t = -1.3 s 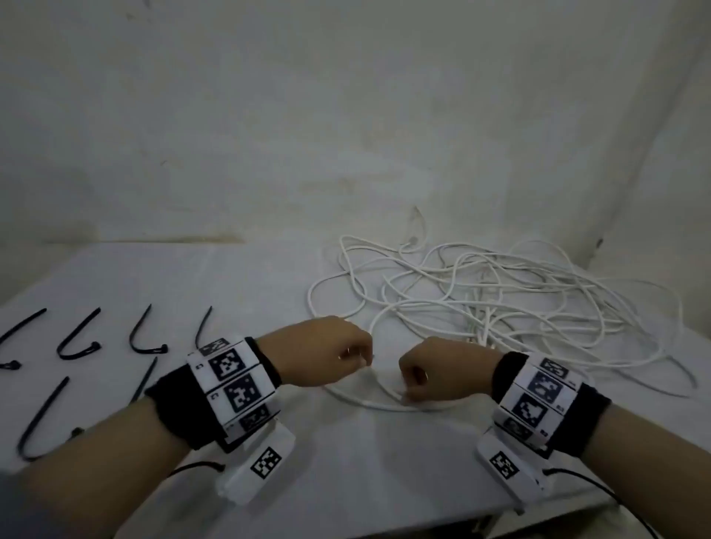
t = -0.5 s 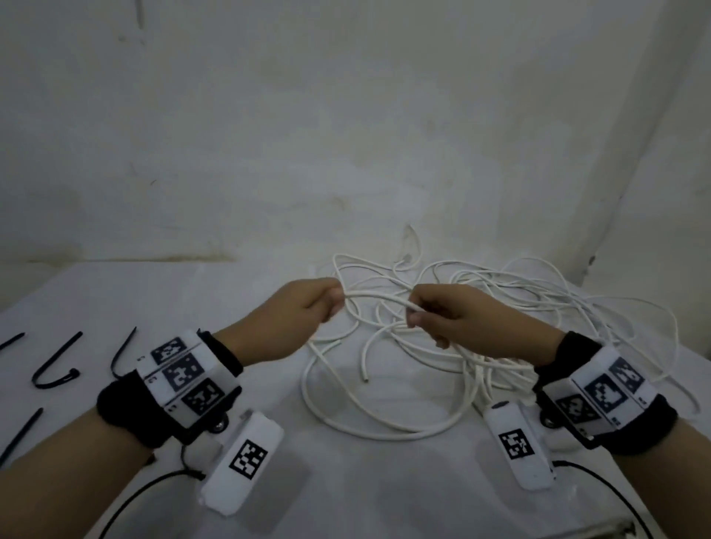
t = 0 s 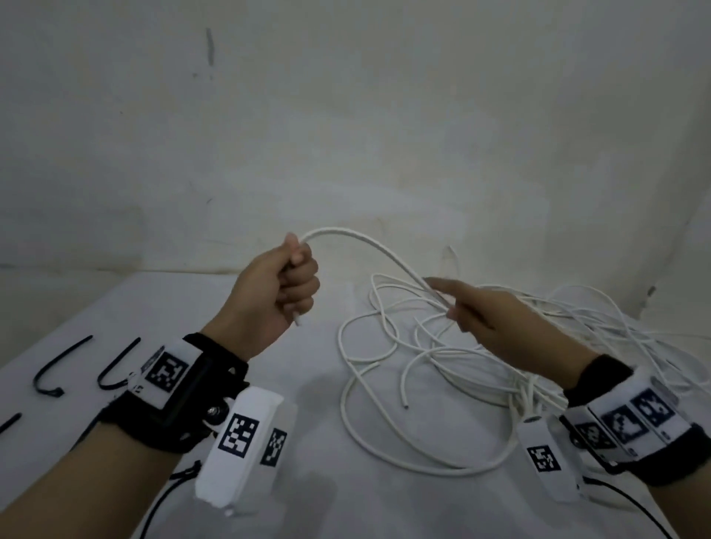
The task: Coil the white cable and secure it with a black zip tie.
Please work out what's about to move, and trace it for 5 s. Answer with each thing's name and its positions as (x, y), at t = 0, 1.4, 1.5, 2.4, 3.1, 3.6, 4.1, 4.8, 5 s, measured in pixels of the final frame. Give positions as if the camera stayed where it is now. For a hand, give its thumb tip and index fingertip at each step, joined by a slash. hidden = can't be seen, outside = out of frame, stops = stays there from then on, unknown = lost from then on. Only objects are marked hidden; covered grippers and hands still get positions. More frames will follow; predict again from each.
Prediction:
white cable: (367, 239) (371, 317) (370, 318) (364, 315) (315, 288) (299, 289) (330, 300) (340, 336) (336, 330)
left hand: (294, 231)/(292, 263) (332, 276)/(342, 318) (320, 268)/(338, 317) (344, 281)/(353, 304) (284, 278)/(278, 299) (257, 279)/(261, 296) (311, 291)/(329, 308) (305, 295)/(309, 330) (304, 295)/(305, 326)
right hand: (447, 308)/(420, 286) (366, 272)/(379, 293) (361, 271)/(381, 294) (366, 270)/(372, 299) (409, 291)/(398, 287) (401, 355)/(385, 347) (326, 361)/(324, 353) (321, 294)/(324, 292) (343, 307)/(334, 285)

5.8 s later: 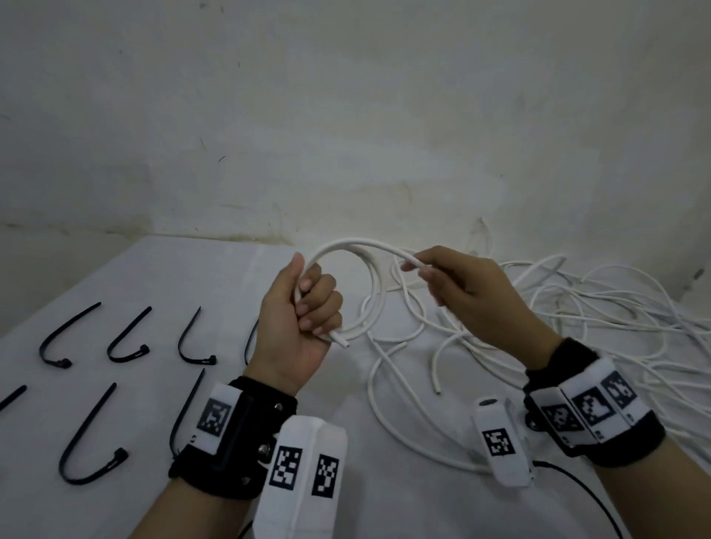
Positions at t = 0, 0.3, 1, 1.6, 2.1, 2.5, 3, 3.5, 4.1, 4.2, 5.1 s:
white cable: (347, 283) (376, 300) (324, 274) (309, 268) (350, 287) (378, 321) (374, 317) (379, 319) (386, 313) (384, 312) (365, 296)
left hand: (304, 258)/(305, 293) (344, 281)/(337, 307) (282, 258)/(289, 277) (263, 253)/(269, 273) (304, 259)/(316, 286) (340, 268)/(370, 293) (333, 268)/(342, 302) (365, 289)/(361, 272) (360, 279)/(375, 303) (357, 277)/(365, 304) (321, 258)/(328, 286)
right hand: (420, 263)/(405, 266) (448, 217)/(439, 233) (470, 295)/(434, 274) (498, 302)/(444, 290) (365, 341)/(361, 346) (343, 315)/(364, 293) (371, 273)/(355, 249) (395, 283)/(372, 272) (382, 273)/(370, 264) (379, 273)/(369, 262) (427, 267)/(417, 261)

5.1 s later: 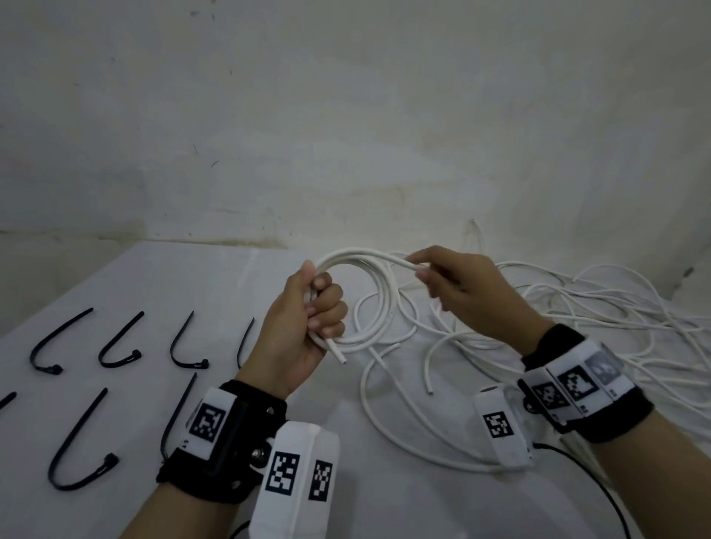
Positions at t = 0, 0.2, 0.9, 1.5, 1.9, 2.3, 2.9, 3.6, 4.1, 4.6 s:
white cable: (355, 298) (333, 284) (310, 282) (352, 295) (380, 323) (371, 319) (377, 321) (377, 318) (361, 298) (337, 288)
left hand: (311, 261)/(317, 288) (285, 255)/(295, 279) (262, 256)/(274, 279) (310, 265)/(322, 297) (353, 279)/(357, 316) (325, 268)/(343, 311) (363, 290)/(354, 281) (342, 269)/(366, 281) (315, 259)/(323, 295) (283, 256)/(299, 288)
right hand: (416, 268)/(407, 262) (466, 278)/(460, 269) (453, 336)/(429, 336) (351, 352)/(349, 348) (351, 294)/(356, 287) (364, 294)/(342, 261) (395, 291)/(362, 271) (363, 274)/(350, 255) (400, 262)/(383, 252) (433, 309)/(427, 291)

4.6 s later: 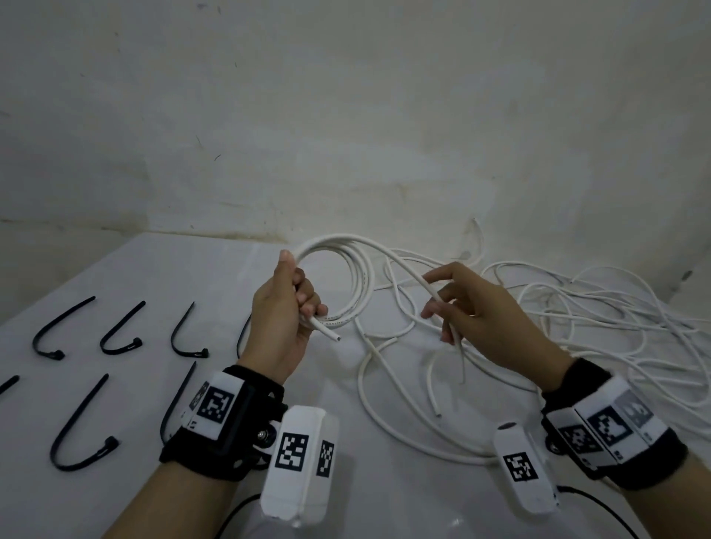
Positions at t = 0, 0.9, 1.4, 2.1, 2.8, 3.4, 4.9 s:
white cable: (337, 280) (318, 274) (337, 286) (353, 284) (355, 279) (384, 324) (374, 322)
left hand: (284, 247)/(299, 279) (264, 249)/(284, 275) (284, 257)/(304, 283) (299, 254)/(318, 288) (337, 273)/(336, 281) (363, 286)/(367, 306) (356, 286)/(368, 300)
right hand: (431, 303)/(425, 285) (418, 338)/(394, 322) (366, 349)/(374, 345) (332, 336)/(350, 316) (334, 322)/(351, 319) (371, 273)/(361, 261) (370, 271)/(377, 284)

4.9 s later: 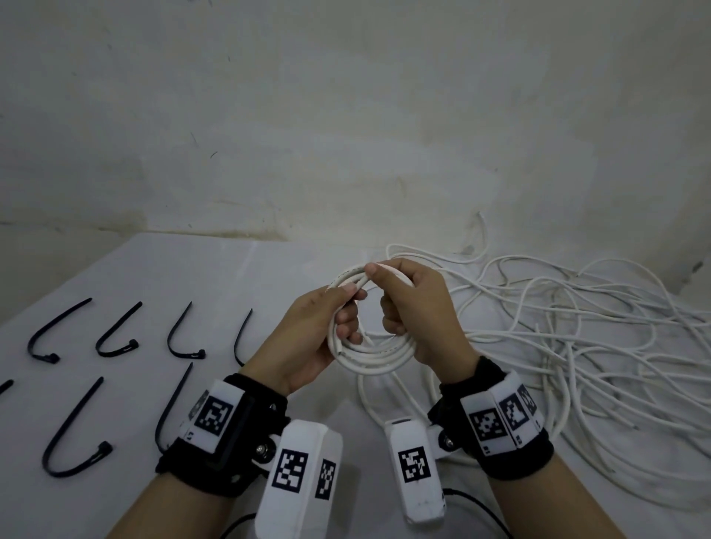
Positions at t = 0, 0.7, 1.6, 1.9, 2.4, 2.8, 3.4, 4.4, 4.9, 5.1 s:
white cable: (373, 320) (370, 312) (365, 316) (373, 310) (382, 306) (383, 302) (380, 298) (374, 296) (359, 294) (356, 298)
left hand: (354, 284)/(366, 298) (348, 277)/(370, 281) (339, 273)/(360, 258) (350, 289)/(352, 270) (356, 315)/(357, 258) (351, 306)/(355, 255) (348, 283)/(350, 244) (339, 272)/(351, 242) (317, 258)/(354, 277) (317, 258)/(335, 294)
right hand: (368, 267)/(375, 281) (371, 272)/(378, 286) (379, 250)/(370, 283) (395, 248)/(379, 279) (410, 245)/(387, 278) (416, 244)/(394, 273) (405, 246)/(385, 275) (399, 244)/(385, 266) (397, 238)/(364, 272) (394, 243)/(358, 279)

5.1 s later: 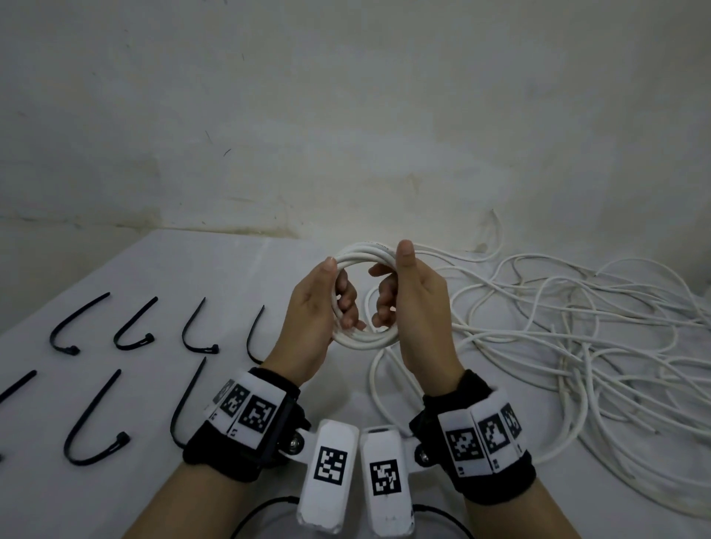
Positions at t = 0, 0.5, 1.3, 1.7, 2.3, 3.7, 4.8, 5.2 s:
white cable: (368, 296) (376, 296) (384, 298) (376, 307) (381, 306) (369, 317) (365, 312) (371, 324)
black zip tie: (258, 460) (258, 460) (258, 460) (232, 448) (366, 324) (386, 248) (354, 235) (377, 258)
left hand: (330, 255)/(347, 291) (338, 255)/(351, 290) (265, 324)/(240, 350) (254, 399)/(231, 410) (356, 319)/(360, 329) (373, 281)/(367, 269) (368, 256)/(365, 257) (368, 268)/(368, 256)
right hand: (407, 240)/(371, 276) (410, 245)/(390, 270) (418, 247)/(412, 283) (406, 253)/(398, 291) (405, 244)/(397, 291) (384, 261)/(376, 284) (366, 272)/(358, 256) (388, 245)/(396, 232)

